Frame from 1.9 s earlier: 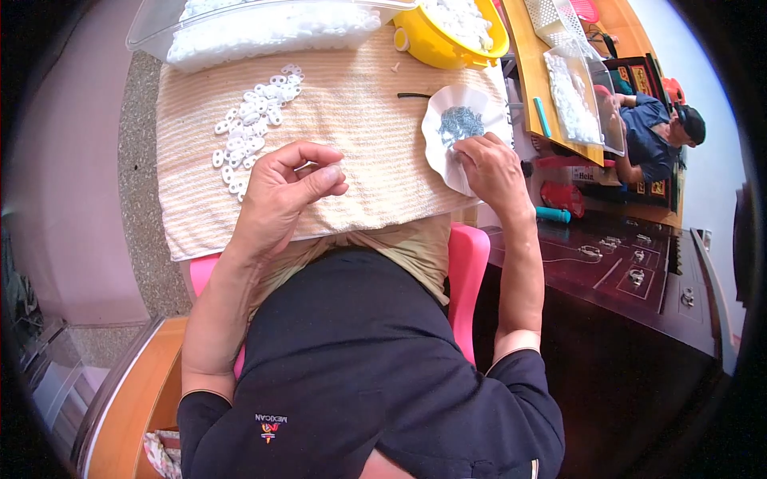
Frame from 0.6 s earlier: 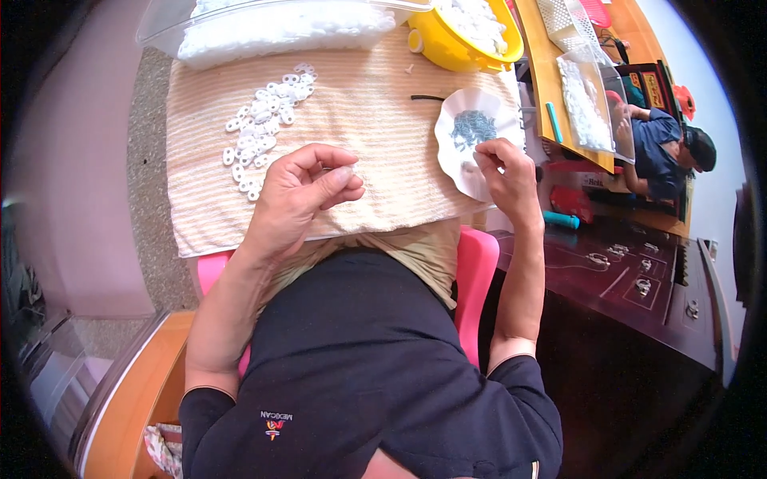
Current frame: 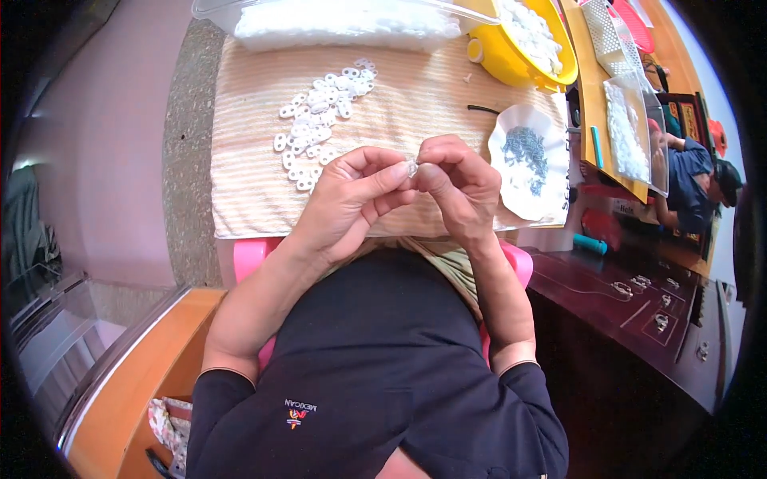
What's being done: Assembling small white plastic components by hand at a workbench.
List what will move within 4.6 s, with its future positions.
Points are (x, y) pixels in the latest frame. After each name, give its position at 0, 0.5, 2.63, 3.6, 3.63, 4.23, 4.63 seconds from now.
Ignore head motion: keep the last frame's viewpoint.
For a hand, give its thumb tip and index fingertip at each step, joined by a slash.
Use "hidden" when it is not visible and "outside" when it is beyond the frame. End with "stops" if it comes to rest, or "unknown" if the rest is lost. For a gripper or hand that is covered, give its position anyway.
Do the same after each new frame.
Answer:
right hand: (419, 171)/(421, 160) (421, 164)/(420, 155) (421, 171)/(416, 165) (420, 172)/(415, 168) (420, 172)/(415, 168) (417, 176)/(412, 174) (415, 176)/(412, 175)

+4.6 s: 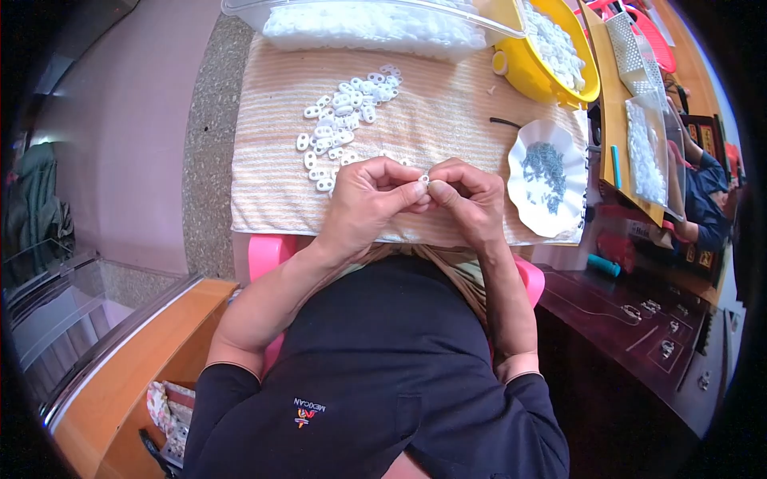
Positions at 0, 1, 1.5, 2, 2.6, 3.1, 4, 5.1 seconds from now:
small white plastic ring insert: (424, 181) (424, 175) (423, 174) (423, 173) (349, 114) (362, 120) (385, 140) (390, 144)
tiny metal spring: hidden (430, 178) (430, 177) (430, 177) hidden hidden (392, 145) (397, 148)
white oval plastic housing: hidden hidden hidden hidden (404, 167) (400, 171) (421, 165) (424, 161)
right hand: (433, 185)/(430, 183) (437, 186)/(432, 174) (434, 180)/(429, 177) (437, 177)/(430, 171) (416, 147)/(417, 136) (403, 179)/(406, 164) (425, 177)/(421, 153) (437, 172)/(435, 158)

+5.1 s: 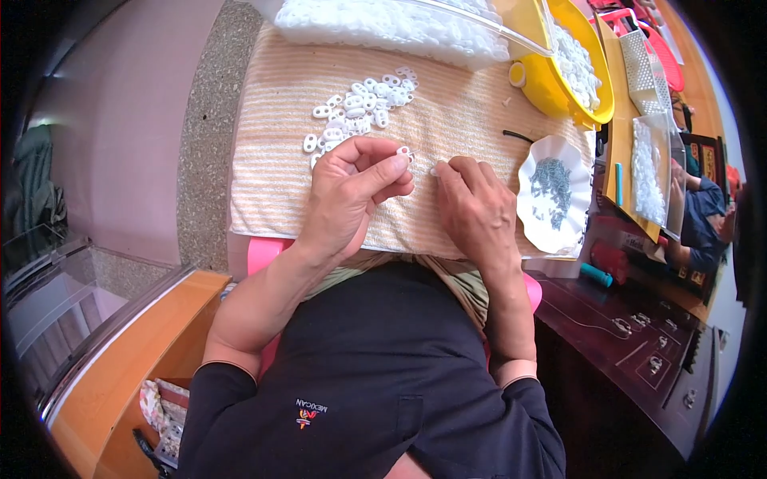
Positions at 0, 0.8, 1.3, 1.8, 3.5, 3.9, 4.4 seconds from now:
small white plastic ring insert: (404, 153) (404, 154) (408, 158) (418, 171) (423, 182) stops
tiny metal spring: (411, 158) (411, 158) (415, 162) (425, 177) hidden hidden hidden
white oval plastic housing: (435, 171) (439, 180) (441, 186) (449, 175) (440, 180) stops
left hand: (398, 159)/(398, 149) (399, 160)/(399, 149) (403, 163)/(400, 153) (413, 176)/(412, 167) (420, 186)/(420, 177) (421, 187)/(422, 179) (426, 188)/(424, 180)
right hand: (446, 182)/(447, 168) (441, 194)/(440, 182) (449, 197)/(442, 177) (448, 189)/(447, 162) (441, 195)/(436, 166) stops

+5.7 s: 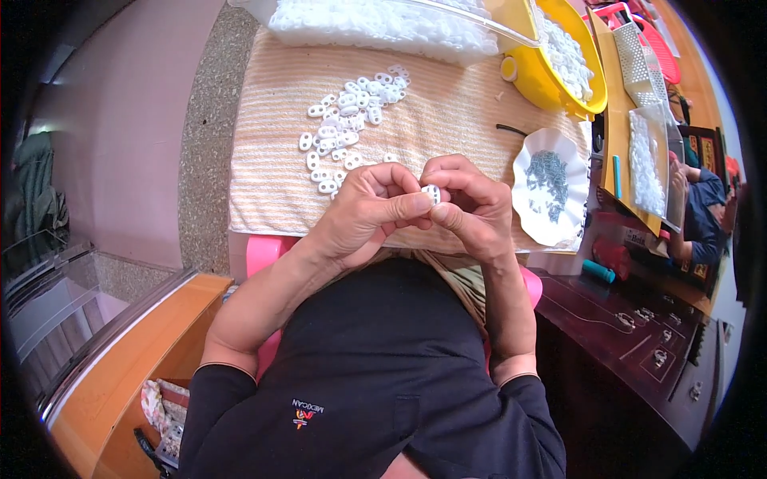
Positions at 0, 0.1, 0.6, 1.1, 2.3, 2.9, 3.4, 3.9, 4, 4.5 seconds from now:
white oval plastic housing: (431, 194) (427, 197) (479, 174) hidden hidden hidden hidden hidden hidden hidden
small white plastic ring insert: hidden hidden hidden hidden hidden (415, 169) (429, 195) hidden hidden hidden
left hand: (424, 198)/(422, 197) (423, 200)/(421, 200) (432, 199)/(432, 198) (404, 165)/(404, 166) (362, 130)/(361, 132) (410, 171)/(411, 168) (420, 194)/(419, 190) (423, 198)/(432, 186) stops
right hand: (432, 209)/(426, 183) (431, 214)/(426, 183) (480, 179)/(482, 168) (526, 123)/(531, 104) (387, 187)/(385, 176) (423, 183)/(426, 168) (444, 208)/(446, 188) (552, 207)/(557, 193) (551, 209)/(555, 194) (547, 208)/(545, 198)

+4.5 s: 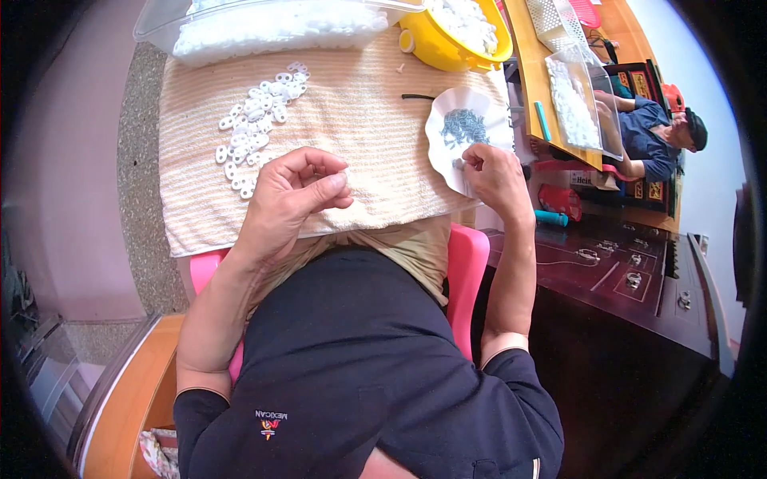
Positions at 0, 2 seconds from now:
right hand: (474, 164)/(471, 155) (355, 170)/(348, 163)

